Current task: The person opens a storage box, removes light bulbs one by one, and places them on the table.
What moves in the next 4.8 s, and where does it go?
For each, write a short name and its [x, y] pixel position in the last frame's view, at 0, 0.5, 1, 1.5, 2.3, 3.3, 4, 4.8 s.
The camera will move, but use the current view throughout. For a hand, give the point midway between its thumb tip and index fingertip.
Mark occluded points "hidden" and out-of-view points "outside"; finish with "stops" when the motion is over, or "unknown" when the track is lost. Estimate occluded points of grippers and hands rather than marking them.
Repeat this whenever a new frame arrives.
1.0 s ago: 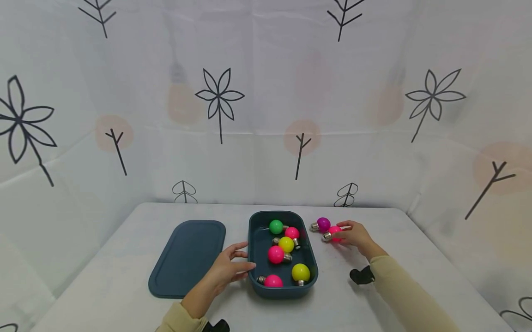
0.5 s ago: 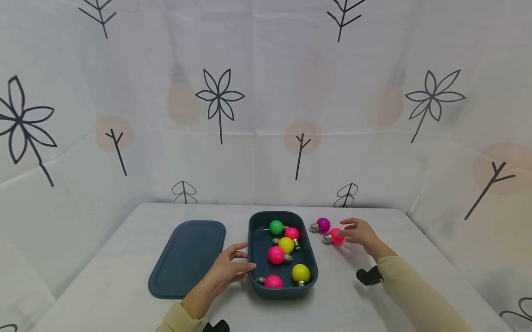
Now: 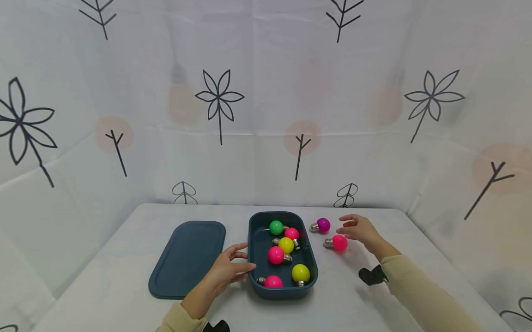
green light bulb: [277, 228] [277, 228] [277, 228] [277, 228] [277, 228] [275, 227] [269, 227] [260, 233]
right hand: [347, 227] [340, 224] [327, 222] [314, 220] [296, 217] [284, 224] [279, 227] [268, 235]

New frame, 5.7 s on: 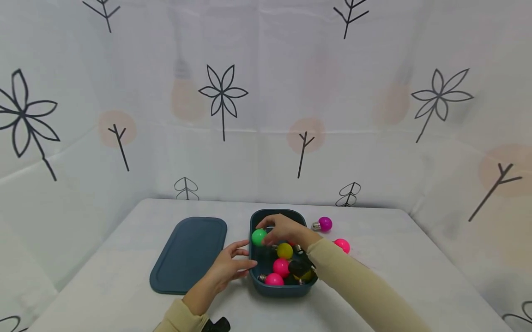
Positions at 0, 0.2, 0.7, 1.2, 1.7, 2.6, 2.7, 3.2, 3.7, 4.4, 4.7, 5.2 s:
green light bulb: [260, 237] [260, 238] [269, 238] [288, 238] [303, 234] [332, 228] [335, 228] [341, 229] [341, 231] [336, 235] stops
right hand: [267, 238] [267, 239] [276, 239] [294, 237] [310, 234] [339, 226] [341, 226] [349, 227] [349, 230] [346, 232] [347, 232] [350, 229]

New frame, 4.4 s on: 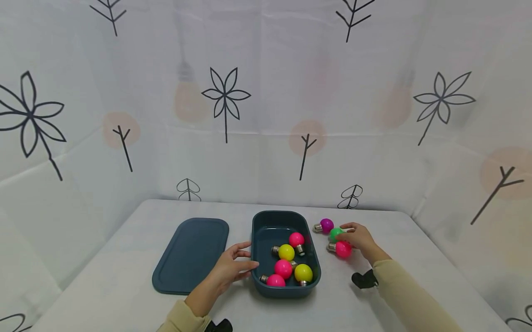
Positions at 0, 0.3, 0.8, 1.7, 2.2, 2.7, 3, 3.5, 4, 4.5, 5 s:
pink light bulb: [298, 241] [298, 241] [298, 241] [298, 241] [298, 241] [298, 241] [298, 241] [298, 241] [298, 241] [283, 239] [280, 240]
right hand: [348, 234] [349, 234] [351, 231] [342, 225] [330, 223] [319, 221] [313, 221] [305, 222] [292, 227] [291, 234] [286, 239]

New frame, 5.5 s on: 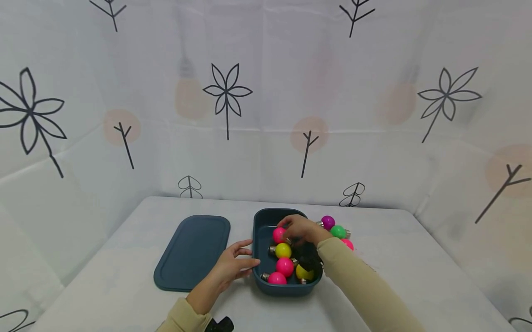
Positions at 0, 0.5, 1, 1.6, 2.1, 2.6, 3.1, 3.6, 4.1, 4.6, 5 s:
pink light bulb: [281, 235] [280, 232] [279, 227] [290, 227] [307, 227] [323, 223] [337, 224] [350, 228] [356, 233] [357, 239] [355, 242]
right hand: [287, 234] [286, 229] [287, 224] [297, 224] [314, 225] [330, 222] [345, 223] [358, 226] [365, 231] [367, 236] [365, 239]

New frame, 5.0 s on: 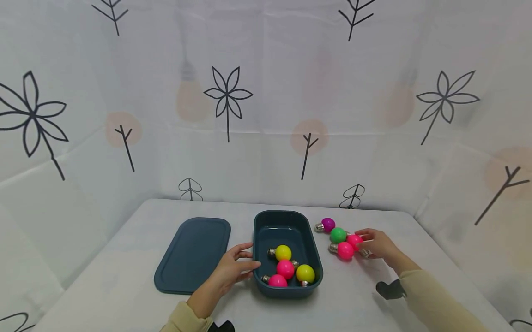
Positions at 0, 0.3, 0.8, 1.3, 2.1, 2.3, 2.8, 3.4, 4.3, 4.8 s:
right hand: [365, 241] [365, 241] [368, 239] [365, 235] [349, 231] [341, 230] [328, 230] [314, 227] [296, 230] [287, 241]

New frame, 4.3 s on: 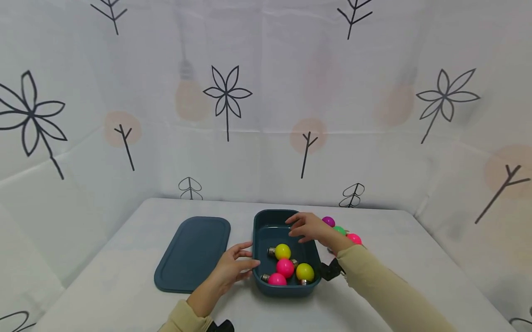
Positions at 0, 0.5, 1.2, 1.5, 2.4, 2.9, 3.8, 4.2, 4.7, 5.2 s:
yellow light bulb: [282, 252] [282, 252] [280, 249] [280, 243] [303, 233] [317, 230] [331, 231] [328, 234] [325, 236] [323, 238]
right hand: [296, 229] [286, 240] [284, 249] [285, 242] [310, 231] [324, 228] [337, 229] [335, 232] [331, 235] [330, 238]

